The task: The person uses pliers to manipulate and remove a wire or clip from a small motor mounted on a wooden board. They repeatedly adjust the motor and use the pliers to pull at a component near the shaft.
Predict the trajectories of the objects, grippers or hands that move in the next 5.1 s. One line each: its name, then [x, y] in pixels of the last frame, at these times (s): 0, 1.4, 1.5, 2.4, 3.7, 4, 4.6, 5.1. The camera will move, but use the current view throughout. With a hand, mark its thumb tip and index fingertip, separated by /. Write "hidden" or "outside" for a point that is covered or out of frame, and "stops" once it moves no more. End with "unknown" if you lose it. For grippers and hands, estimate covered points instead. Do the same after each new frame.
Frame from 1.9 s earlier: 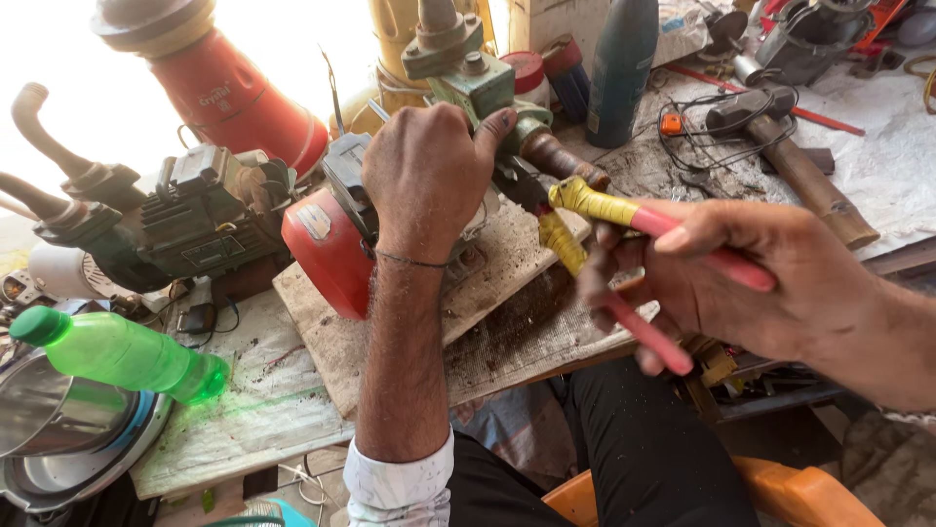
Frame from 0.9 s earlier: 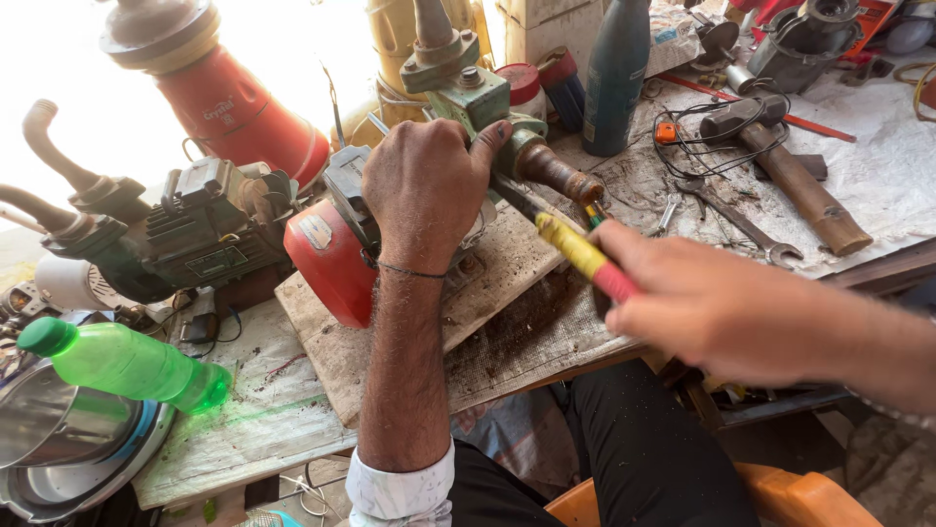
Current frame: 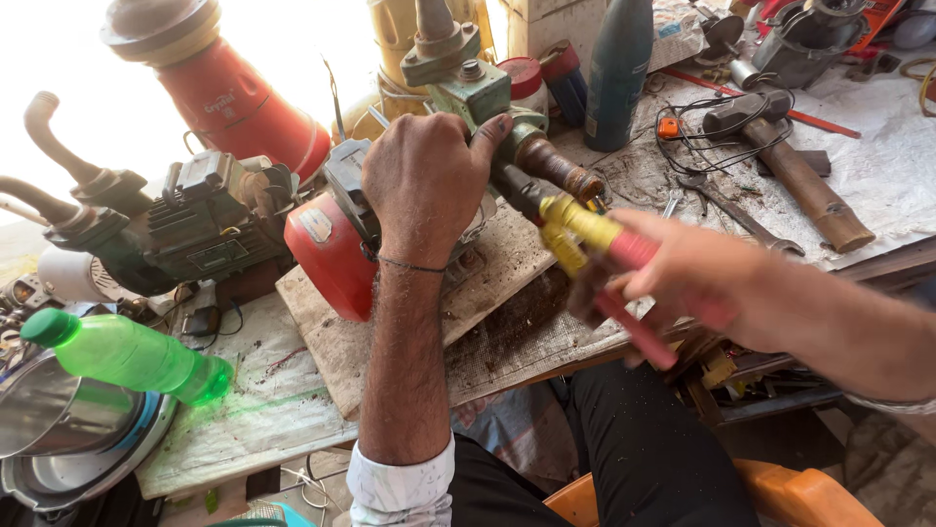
pliers with red and yellow handles: [595, 240] [586, 234] [579, 245] [575, 246] [573, 246] [586, 240] [567, 256] [585, 250]
right hand: [614, 308]/[589, 254] [653, 250]/[571, 249] [644, 328]/[643, 286] [621, 330]/[622, 293] [605, 308]/[597, 246] [622, 320]/[604, 257] [617, 335]/[626, 300] [601, 311]/[579, 256]

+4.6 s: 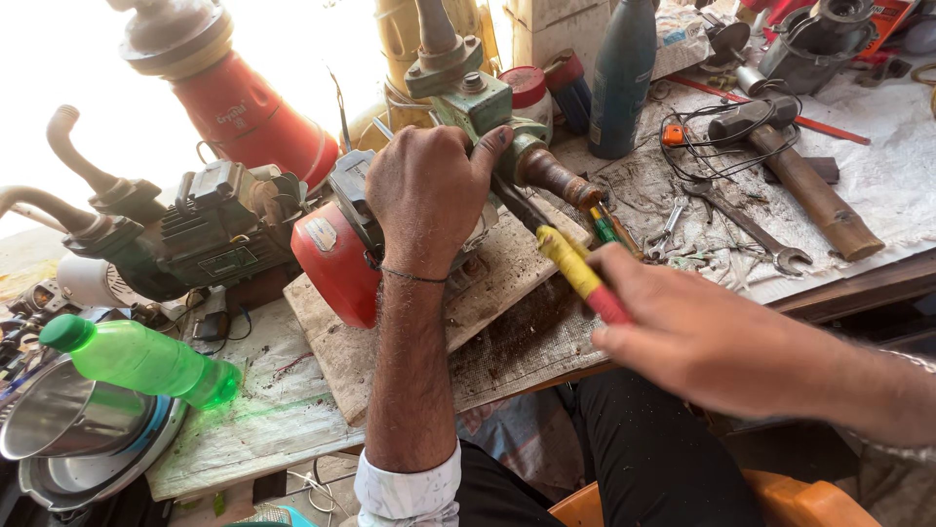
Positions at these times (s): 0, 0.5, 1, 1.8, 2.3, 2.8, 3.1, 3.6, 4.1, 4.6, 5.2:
pliers with red and yellow handles: [570, 263] [588, 258] [579, 277] [659, 230] stops
green pump motor with red fan cover: [427, 196] [429, 195] [428, 196] [410, 191] [390, 218] [392, 222] [400, 218] [413, 210] [414, 195] [417, 192] [425, 191]
left hand: [513, 136]/[461, 173] [515, 137]/[462, 172] [512, 139]/[461, 173] [493, 140]/[439, 180] [449, 152]/[386, 170] [396, 169]/[372, 187] unknown
right hand: [622, 343]/[631, 308] [604, 319]/[583, 263] [623, 346]/[623, 311] [569, 353]/[599, 366] outside outside outside [551, 224]/[559, 218] [516, 169]/[540, 184] [511, 173]/[535, 182] [503, 173]/[522, 176]

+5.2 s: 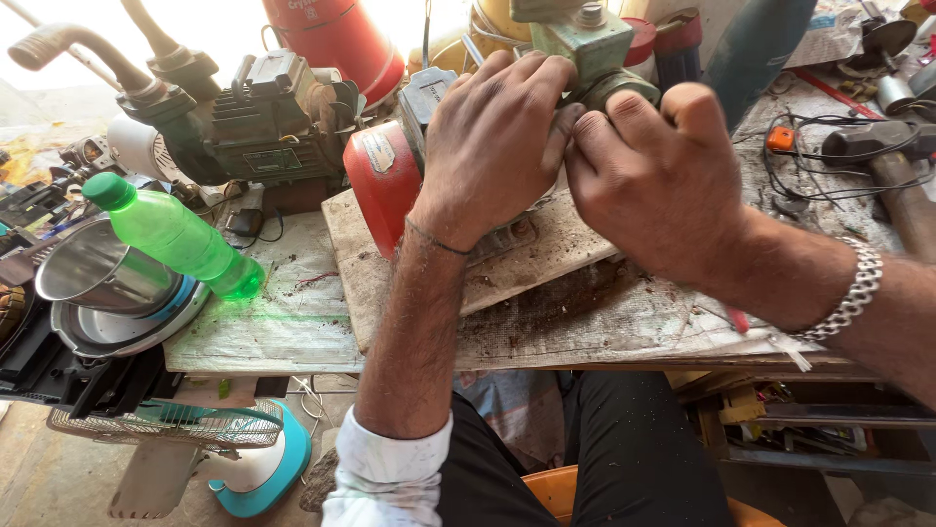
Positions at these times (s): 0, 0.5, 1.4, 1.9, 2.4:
pliers with red and yellow handles: [736, 316] [736, 316] [712, 240] [730, 228] [786, 230]
left hand: [568, 114]/[565, 79] [567, 142]/[573, 129] [559, 142]/[563, 140] [554, 139]/[558, 133] [557, 134]/[556, 128]
right hand: [581, 135]/[601, 144] [587, 181]/[613, 70] [676, 254]/[715, 220] [733, 257]/[742, 258] [806, 291]/[783, 252]

